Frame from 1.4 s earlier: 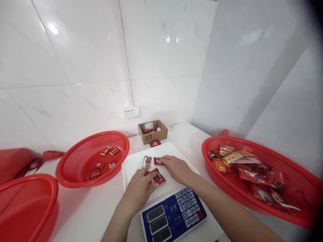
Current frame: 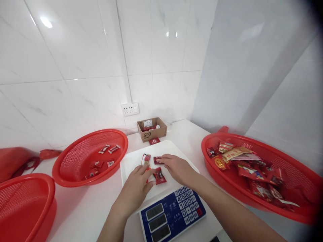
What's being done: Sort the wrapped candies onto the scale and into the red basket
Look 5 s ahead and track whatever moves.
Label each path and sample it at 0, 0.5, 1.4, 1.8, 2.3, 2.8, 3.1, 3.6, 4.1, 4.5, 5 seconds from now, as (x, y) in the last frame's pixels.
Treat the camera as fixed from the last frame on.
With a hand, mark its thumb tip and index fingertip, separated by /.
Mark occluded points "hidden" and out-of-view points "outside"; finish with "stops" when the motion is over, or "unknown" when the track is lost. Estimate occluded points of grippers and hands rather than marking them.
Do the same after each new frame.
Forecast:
left hand: (154, 181)/(158, 173) (161, 188)/(163, 173) (161, 189)/(161, 171) (161, 188)/(162, 171) (153, 178)/(154, 168) (147, 179)/(153, 178) (147, 176)/(152, 175) (148, 173)/(152, 171) (152, 180)/(156, 170) (152, 178)/(152, 167) (152, 178)/(151, 166)
right hand: (166, 165)/(156, 161) (168, 167)/(157, 163) (169, 167)/(159, 161) (168, 162)/(159, 154) unknown

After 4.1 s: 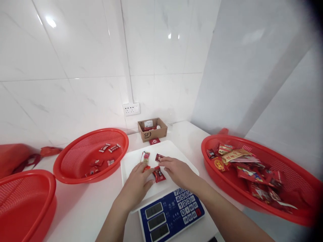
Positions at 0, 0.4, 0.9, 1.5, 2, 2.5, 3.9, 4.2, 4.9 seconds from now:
small orange-red wrapped candy: hidden hidden hidden hidden (147, 169) (148, 169) (152, 172) (149, 170) (166, 187)
left hand: (152, 179)/(156, 169) (152, 177)/(152, 166) (152, 177)/(151, 165) (144, 174)/(150, 173) (142, 172)/(148, 173) (144, 172)/(150, 173) (150, 174)/(152, 171) (147, 172)/(149, 170) unknown
right hand: (166, 168)/(156, 165) (162, 175)/(152, 175) (163, 171)/(153, 170) (157, 165)/(148, 163) (154, 163)/(143, 160) (157, 162)/(147, 164) (165, 175)/(155, 177) (165, 176)/(157, 179) (167, 174)/(161, 157)

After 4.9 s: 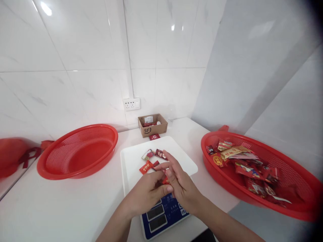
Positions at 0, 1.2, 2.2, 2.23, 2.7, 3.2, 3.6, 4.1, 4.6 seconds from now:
dark red snack packet with white print: (160, 154) (161, 158) (165, 159) (165, 159) (165, 159) (165, 159) (161, 157) (160, 156) (165, 158)
small orange-red wrapped candy: (165, 180) (136, 159) (157, 175) (157, 174) (158, 175) (157, 173) (142, 159) stops
right hand: (167, 168)/(161, 151) (167, 162)/(160, 160) (156, 179)/(162, 187) (156, 179)/(160, 187) (154, 184)/(159, 191) (157, 174)/(157, 182) (162, 167)/(155, 161) (159, 170)/(152, 165) (149, 182)/(144, 171)

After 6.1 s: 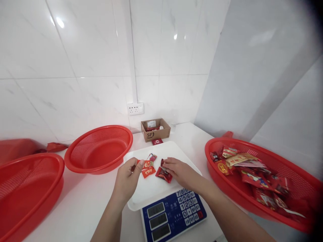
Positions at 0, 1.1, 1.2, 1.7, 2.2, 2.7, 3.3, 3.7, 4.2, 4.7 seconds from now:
small orange-red wrapped candy: (145, 164) (146, 164) (146, 164) (146, 164) (146, 164) (144, 164) (154, 174) (164, 189) (148, 166) (147, 162)
left hand: (143, 160)/(137, 172) (143, 160)/(137, 172) (144, 159)/(138, 172) (144, 160)/(137, 173) (144, 160)/(137, 173) (142, 160)/(136, 172) (155, 172)/(148, 182) (168, 191)/(162, 194) (150, 163)/(145, 170) (149, 157)/(144, 155)
right hand: (167, 169)/(160, 167) (163, 177)/(158, 173) (161, 176)/(157, 170) (163, 169)/(159, 162) (164, 169)/(160, 163) (161, 164)/(149, 161) (156, 178)/(152, 176) (161, 196)/(174, 201) (183, 196)/(188, 212) (194, 201)/(194, 207)

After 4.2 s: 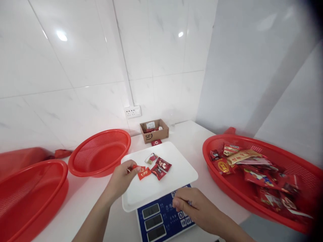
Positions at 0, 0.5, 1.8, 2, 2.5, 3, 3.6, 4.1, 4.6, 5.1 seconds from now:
dark red snack packet with white print: (164, 165) (164, 165) (164, 165) (164, 173) (157, 181) stops
small red and black wrapped candy: (158, 172) (158, 172) (158, 172) (155, 174) (148, 177) (147, 177) (147, 177) (147, 177) (148, 175) (123, 153)
pink candy in clear wrapper: (151, 159) (151, 159) (159, 161) (160, 163) (161, 167) stops
flat orange-red candy packet: (144, 174) (144, 174) hidden hidden (146, 169) (144, 169) (136, 168) hidden hidden hidden
small orange-red wrapped candy: (140, 169) (143, 164) (141, 166) (141, 166) (149, 163) stops
left hand: (141, 166)/(137, 173) (143, 160)/(140, 157) (160, 160)/(154, 149) (168, 167)/(160, 155) (155, 173)/(150, 154) (143, 171)/(148, 168) (137, 169)/(137, 170) (128, 159)/(127, 157) (148, 180)/(152, 172) (123, 155)/(125, 152)
right hand: (171, 197)/(178, 214) (184, 203)/(185, 208) (202, 201)/(194, 185) (199, 203)/(190, 187) (194, 197)/(188, 185) (170, 196)/(163, 185) (165, 198)/(158, 184) (169, 196)/(162, 184) (170, 198)/(163, 185) (170, 200)/(162, 186)

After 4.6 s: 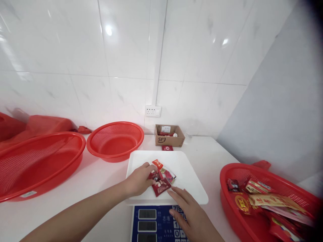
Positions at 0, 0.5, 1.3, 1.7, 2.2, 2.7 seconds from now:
dark red snack packet with white print: (161, 186) (161, 186) (163, 187) (136, 139) (108, 142) (108, 142)
small red and black wrapped candy: (154, 176) (137, 146) (122, 148) (122, 148) (122, 148) hidden
pink candy in clear wrapper: (168, 175) (168, 175) (168, 175) (168, 175) (170, 174) (148, 141)
left hand: (153, 181)/(159, 175) (135, 148)/(138, 146) (157, 193)/(167, 195) (134, 147)/(141, 146) (165, 180)/(172, 173) (142, 145)/(145, 144)

